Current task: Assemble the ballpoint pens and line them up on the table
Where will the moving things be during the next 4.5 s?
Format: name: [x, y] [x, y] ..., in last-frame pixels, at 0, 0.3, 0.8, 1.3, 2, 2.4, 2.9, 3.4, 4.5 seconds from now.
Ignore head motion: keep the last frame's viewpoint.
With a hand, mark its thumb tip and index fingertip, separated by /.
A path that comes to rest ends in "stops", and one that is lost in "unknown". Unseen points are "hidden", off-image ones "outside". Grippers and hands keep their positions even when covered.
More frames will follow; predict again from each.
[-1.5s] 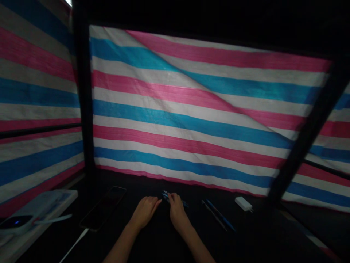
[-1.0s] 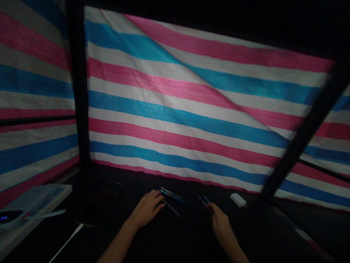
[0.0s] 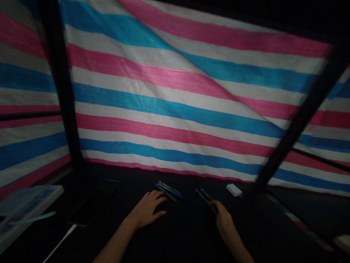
black ballpoint pen: [207, 203] [208, 204] [174, 195] [164, 199] [164, 200] [164, 202] [164, 201] [164, 197] [164, 198]
left hand: [165, 213]/[169, 200] [169, 219]/[173, 201] [162, 200]/[166, 190] [155, 199]/[158, 201] [156, 200]/[158, 201] [155, 202]/[159, 202] [156, 202]/[160, 202] [154, 197]/[156, 199] [158, 199]/[159, 199]
right hand: [218, 211]/[209, 204] [212, 210]/[211, 207] [177, 194]/[173, 195] [167, 201]/[165, 197] [168, 199]/[165, 193] [167, 200]/[163, 198] [167, 201]/[162, 199] [173, 198]/[168, 197] [171, 199]/[169, 198]

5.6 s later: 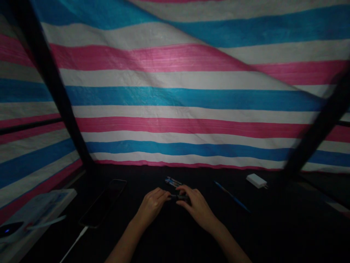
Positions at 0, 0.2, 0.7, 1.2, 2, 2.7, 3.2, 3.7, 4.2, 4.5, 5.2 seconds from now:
black ballpoint pen: [175, 196] [175, 197] [176, 197] [182, 192] [204, 205] [204, 207] [185, 201] [185, 193] stops
blue ballpoint pen: [232, 197] [232, 197] [232, 197] [232, 197] [232, 197] [232, 197] [232, 197] [232, 197] [231, 195] [213, 189] [181, 201]
left hand: [170, 198]/[171, 198] [169, 200]/[172, 197] [168, 201]/[173, 197] [174, 202]/[173, 184] [168, 197]/[167, 196] [168, 197]/[165, 199] [161, 189]/[161, 191] [162, 190]/[161, 194] [162, 191]/[161, 194] [165, 193]/[165, 189] [169, 202]/[167, 204]
right hand: [179, 198]/[176, 196] [181, 196]/[178, 203] [180, 197]/[178, 204] [189, 196]/[179, 186] [181, 197]/[185, 205] [179, 198]/[183, 205] [189, 205]/[173, 185] [185, 192]/[186, 191] [229, 191]/[227, 190] [212, 187]/[211, 187] [178, 201]/[179, 204]

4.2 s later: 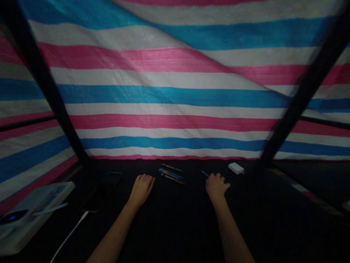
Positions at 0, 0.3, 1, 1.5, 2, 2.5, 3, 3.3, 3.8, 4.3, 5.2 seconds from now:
blue ballpoint pen: [213, 180] [198, 177] [170, 187] [167, 188] stops
left hand: [154, 179]/[153, 183] [156, 181]/[157, 179] [161, 189]/[159, 191] stops
right hand: [211, 178]/[211, 177] [198, 175]/[198, 175] [168, 187]/[169, 190] [167, 188]/[166, 193] [168, 188]/[165, 187] [168, 189]/[165, 182] [181, 181]/[173, 178] [178, 180]/[171, 177] [177, 179]/[170, 174] [173, 184]/[167, 181] [167, 192]/[163, 181]

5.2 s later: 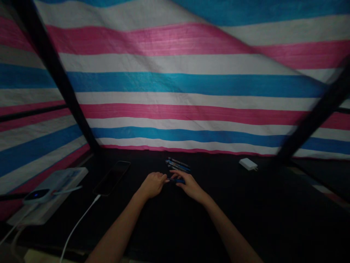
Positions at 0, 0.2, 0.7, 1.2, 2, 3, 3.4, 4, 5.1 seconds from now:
blue ballpoint pen: [175, 180] [174, 179] [174, 175] [175, 178] [175, 179] [175, 177] [174, 179] [184, 172] [190, 179]
left hand: [167, 180]/[165, 182] [167, 180]/[165, 182] [164, 176]/[162, 178] [167, 178]/[165, 181] [168, 179]/[165, 181] [169, 179]/[166, 180] [169, 179]/[166, 180] [163, 172]/[160, 163] [163, 173]/[161, 173]
right hand: [175, 183]/[170, 172] [175, 179]/[170, 174] [183, 174]/[179, 173] [176, 182]/[173, 172] [180, 178]/[178, 178] [178, 178]/[176, 175] [179, 178]/[177, 182] [184, 175]/[177, 169] [173, 180]/[180, 182]

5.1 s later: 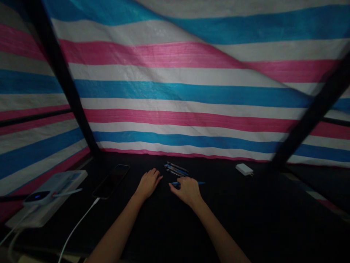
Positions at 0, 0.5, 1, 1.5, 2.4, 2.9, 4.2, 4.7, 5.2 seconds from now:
blue ballpoint pen: [188, 183] [190, 184] [181, 183] [177, 178] [176, 179] [172, 182] [172, 181] [172, 183] [173, 183]
left hand: [162, 177]/[160, 177] [162, 177]/[160, 178] [162, 177]/[160, 177] [158, 174]/[157, 175] [160, 175]/[159, 176] [166, 183]/[164, 184] [163, 179]/[164, 182] [165, 182]/[164, 184] [165, 182]/[165, 184]
right hand: [171, 183]/[178, 186] [173, 184]/[178, 187] [177, 186]/[170, 179] [183, 181]/[174, 170] [182, 182]/[181, 179] [174, 182]/[174, 182] [173, 184]/[172, 175] [174, 185]/[172, 183] [173, 187]/[171, 177]

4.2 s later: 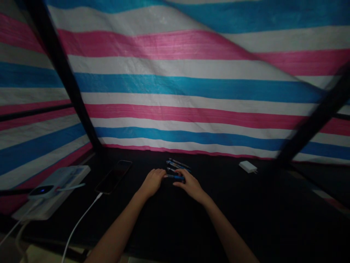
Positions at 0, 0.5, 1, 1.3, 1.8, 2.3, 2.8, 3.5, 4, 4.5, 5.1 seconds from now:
left hand: [165, 175]/[166, 178] [167, 178]/[167, 180] [168, 178]/[167, 180] [168, 178]/[167, 180] [163, 173]/[163, 175] [169, 179]/[168, 180] [167, 176]/[166, 179] [168, 176]/[167, 179] [169, 178]/[168, 179] [169, 178]/[169, 176] [170, 178]/[169, 166]
right hand: [175, 180]/[175, 172] [176, 181]/[174, 179] [175, 183]/[174, 173] [176, 183]/[174, 172] [184, 174]/[181, 174] [178, 183]/[177, 166] [180, 176]/[179, 178] [179, 177]/[177, 174] [180, 176]/[178, 183] [181, 177]/[177, 179] [176, 176]/[174, 180]

